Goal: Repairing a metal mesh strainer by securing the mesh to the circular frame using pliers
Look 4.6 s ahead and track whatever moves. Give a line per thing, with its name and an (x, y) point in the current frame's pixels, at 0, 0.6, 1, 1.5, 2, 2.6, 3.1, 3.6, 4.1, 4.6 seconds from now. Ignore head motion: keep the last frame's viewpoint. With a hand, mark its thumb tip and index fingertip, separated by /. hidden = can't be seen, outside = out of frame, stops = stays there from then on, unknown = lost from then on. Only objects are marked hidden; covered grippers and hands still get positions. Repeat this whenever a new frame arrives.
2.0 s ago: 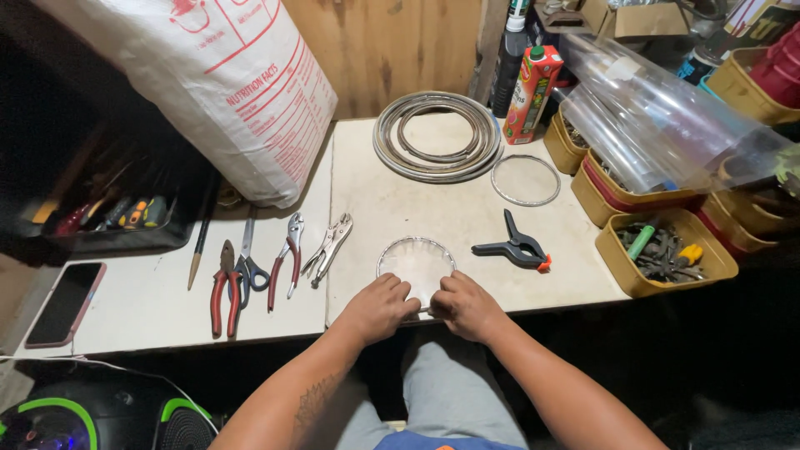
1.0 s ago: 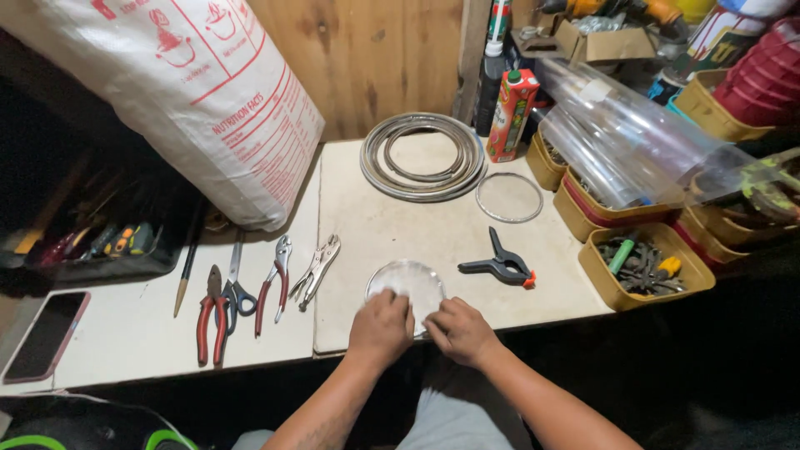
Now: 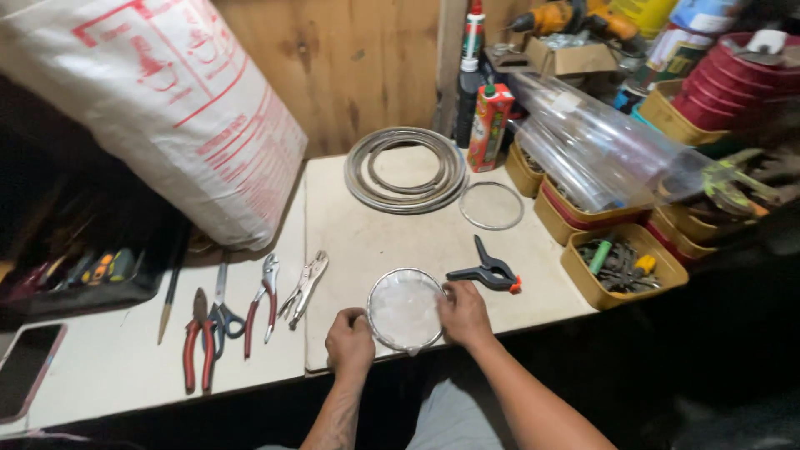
metal ring frame with clear sheet: (406, 309) (396, 311) (411, 328) (409, 337) (418, 369) (425, 385) (399, 375) (385, 304) stops
black spring clamp with orange tips: (490, 273) (490, 273) (490, 273) (490, 273) (490, 273) (490, 273) (490, 270) (440, 285) (285, 320) (117, 341)
left hand: (359, 321)/(364, 314) (361, 294)/(357, 288) (366, 298)/(371, 310) (394, 325)/(382, 299) (381, 314)/(379, 337) (417, 355)/(408, 326) (361, 341)/(366, 348) (357, 319)/(339, 313) (285, 353)/(282, 341) (175, 347)/(140, 346)
right hand: (438, 296)/(444, 284) (432, 281)/(428, 275) (449, 285)/(441, 292) (423, 311)/(434, 310) (432, 301)/(443, 333) (429, 309)/(441, 347) (490, 292)/(504, 260) (458, 304)/(458, 289) (413, 326)/(411, 304) (435, 318)/(436, 302)

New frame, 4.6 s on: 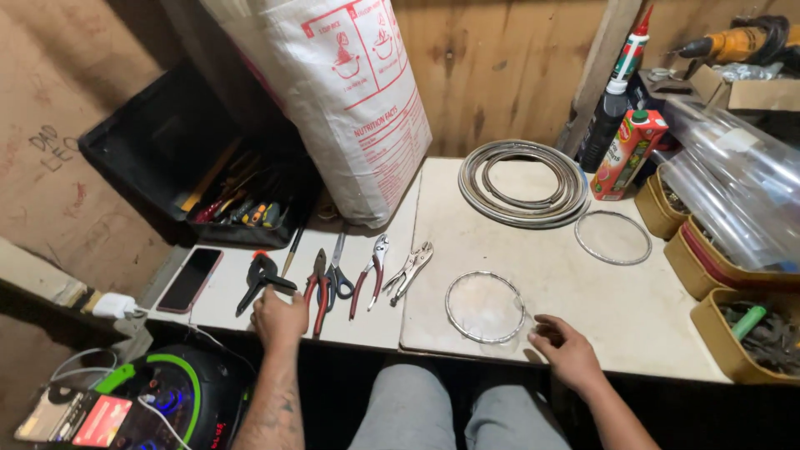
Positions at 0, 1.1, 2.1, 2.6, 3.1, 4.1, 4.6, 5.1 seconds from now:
metal ring frame with clear sheet: (485, 306) (485, 306) (543, 325) (546, 323) (497, 309) (471, 261) (456, 267) (456, 273)
silver locking pliers: (409, 270) (383, 268) (385, 275) stops
left hand: (297, 295)/(271, 287) (414, 298)/(391, 281) (535, 309)/(538, 296) (531, 292)/(522, 280) (465, 319)/(452, 313) (424, 287)/(424, 277) (432, 319)/(428, 310) (437, 312)/(428, 312)
right hand: (532, 337)/(534, 322) (528, 331)/(536, 317) (586, 302)/(566, 292) (582, 301)/(581, 284) (556, 328)/(530, 303) (509, 311)/(507, 282) (519, 298)/(507, 289) (511, 301)/(505, 296)

